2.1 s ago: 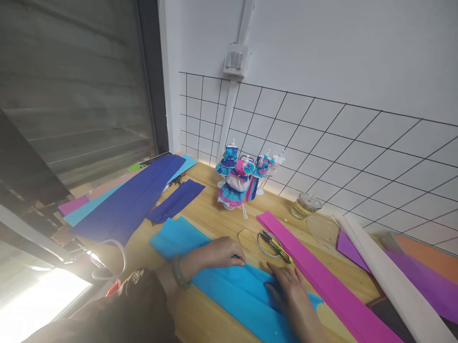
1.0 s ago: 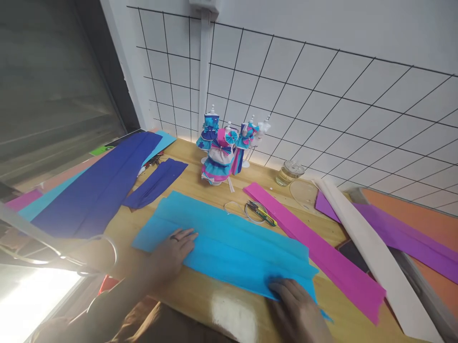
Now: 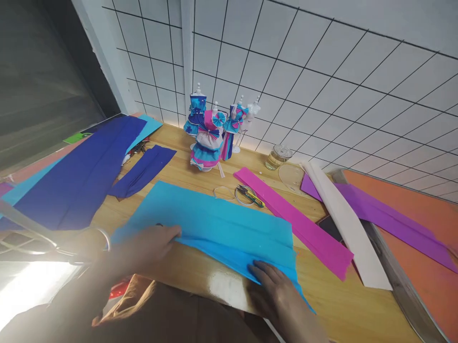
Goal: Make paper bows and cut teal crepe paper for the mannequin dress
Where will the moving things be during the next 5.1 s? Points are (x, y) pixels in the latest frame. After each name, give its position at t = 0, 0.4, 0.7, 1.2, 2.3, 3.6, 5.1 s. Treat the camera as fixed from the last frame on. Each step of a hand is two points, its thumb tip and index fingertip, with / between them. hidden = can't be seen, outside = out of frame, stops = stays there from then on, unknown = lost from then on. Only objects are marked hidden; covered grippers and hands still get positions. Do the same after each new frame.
teal crepe paper sheet: (218, 233) (218, 241) (217, 237) (219, 238) (216, 243) stops
left hand: (171, 238)/(174, 242) (184, 228)/(178, 230) (188, 227)/(193, 221) (201, 209)/(204, 202) (180, 207)/(185, 210) (160, 210)/(172, 205) (184, 206)/(171, 197)
right hand: (258, 291)/(250, 270) (270, 263)/(262, 254) (272, 253)/(267, 243) (267, 233)/(263, 229) (279, 249)/(275, 243) (282, 254)/(274, 244) (293, 259)/(283, 247)

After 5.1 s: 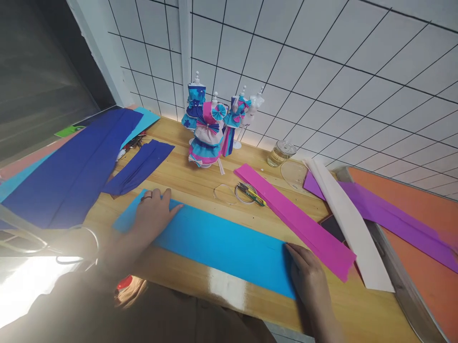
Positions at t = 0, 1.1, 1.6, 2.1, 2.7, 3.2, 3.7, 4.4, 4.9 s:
left hand: (181, 204)/(168, 195) (189, 214)/(193, 203) (194, 221)/(202, 213) (207, 251)/(214, 221) (198, 239)/(202, 214) (185, 234)/(186, 213) (188, 237)/(189, 209) unknown
right hand: (294, 260)/(284, 248) (253, 246)/(249, 232) (255, 248)/(249, 236) (256, 249)/(249, 237) (249, 250)/(248, 238) (249, 251)/(247, 237) (249, 251)/(246, 237) (245, 244)/(245, 236) (223, 247)/(227, 225)

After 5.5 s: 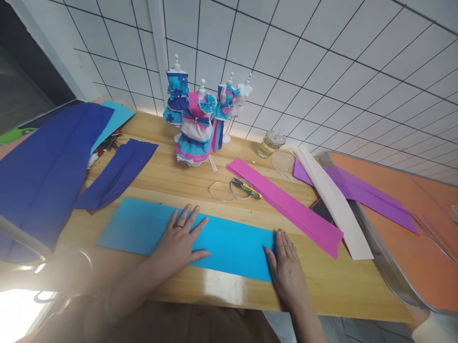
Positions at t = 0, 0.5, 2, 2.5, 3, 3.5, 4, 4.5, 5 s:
teal crepe paper sheet: (209, 241) (198, 239) (194, 239) (195, 240) (196, 240) (191, 238) (201, 240) stops

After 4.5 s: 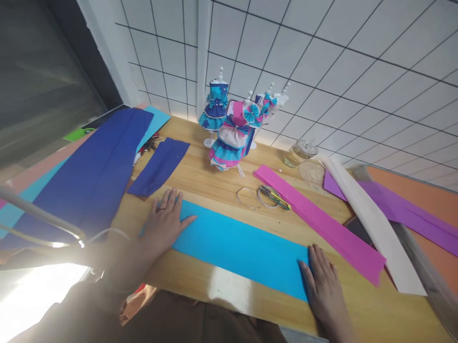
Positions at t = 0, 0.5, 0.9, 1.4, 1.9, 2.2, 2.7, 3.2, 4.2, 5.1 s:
teal crepe paper sheet: (228, 242) (230, 243) (233, 246) (231, 251) (233, 258) (233, 258) (222, 220) (238, 194) (248, 187) (249, 209)
left hand: (194, 216)/(182, 193) (185, 212)/(171, 190) (186, 214)/(189, 201) (183, 218)/(181, 212) (183, 231)/(179, 226) (180, 245)/(176, 243) (173, 240)/(174, 247) (215, 231)/(227, 220) (239, 228)/(242, 205) (247, 259)/(260, 280)
right hand: (302, 267)/(309, 248) (301, 266)/(308, 247) (299, 256)/(296, 241) (298, 259)/(296, 261) (310, 263)/(296, 257) (314, 250)/(301, 242) (305, 181)/(299, 178) (276, 161)/(277, 151) (255, 202)/(252, 200) (272, 226)/(266, 216)

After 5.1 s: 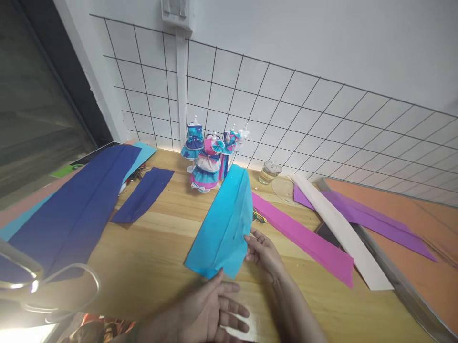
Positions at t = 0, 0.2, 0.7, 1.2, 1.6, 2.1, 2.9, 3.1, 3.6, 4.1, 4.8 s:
teal crepe paper sheet: (225, 224) (225, 226) (226, 225) (225, 224) (226, 221) (226, 225) (223, 217) (223, 218) (227, 222) (231, 222) (237, 223)
yellow and black thread snips: (259, 217) (259, 217) (259, 217) (259, 217) (259, 217) (259, 217) (259, 217) (254, 213) (269, 230) (279, 270) (270, 303)
left hand: (224, 271)/(240, 293) (227, 275)/(235, 273) (232, 266)/(239, 264) (235, 268)/(240, 268) (230, 265)/(241, 269) (229, 267)/(239, 270) (223, 260)/(231, 269) (229, 262)/(238, 273) (230, 257)/(246, 284) (232, 270)/(231, 294) (245, 275)/(245, 298)
right hand: (245, 236)/(242, 230) (243, 238)/(241, 230) (247, 238)/(246, 230) (245, 245)/(239, 243) (254, 229)/(249, 227) (248, 183)/(248, 178) (259, 201)/(257, 196) (252, 217)/(250, 209) (276, 238)/(271, 238) (273, 278)/(276, 277) (262, 306)/(255, 311)

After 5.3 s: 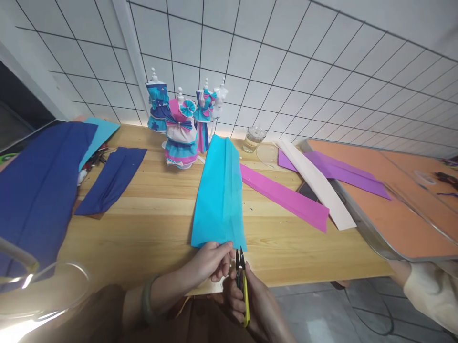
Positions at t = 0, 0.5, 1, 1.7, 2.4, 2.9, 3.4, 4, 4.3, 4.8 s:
yellow and black thread snips: (242, 284) (244, 277) (244, 275) (242, 274) (256, 277) (266, 279) (247, 275) (240, 262) (238, 259) (238, 259)
right hand: (247, 260)/(233, 277) (247, 252)/(237, 287) (248, 250)/(236, 278) (244, 249)/(234, 277) unknown

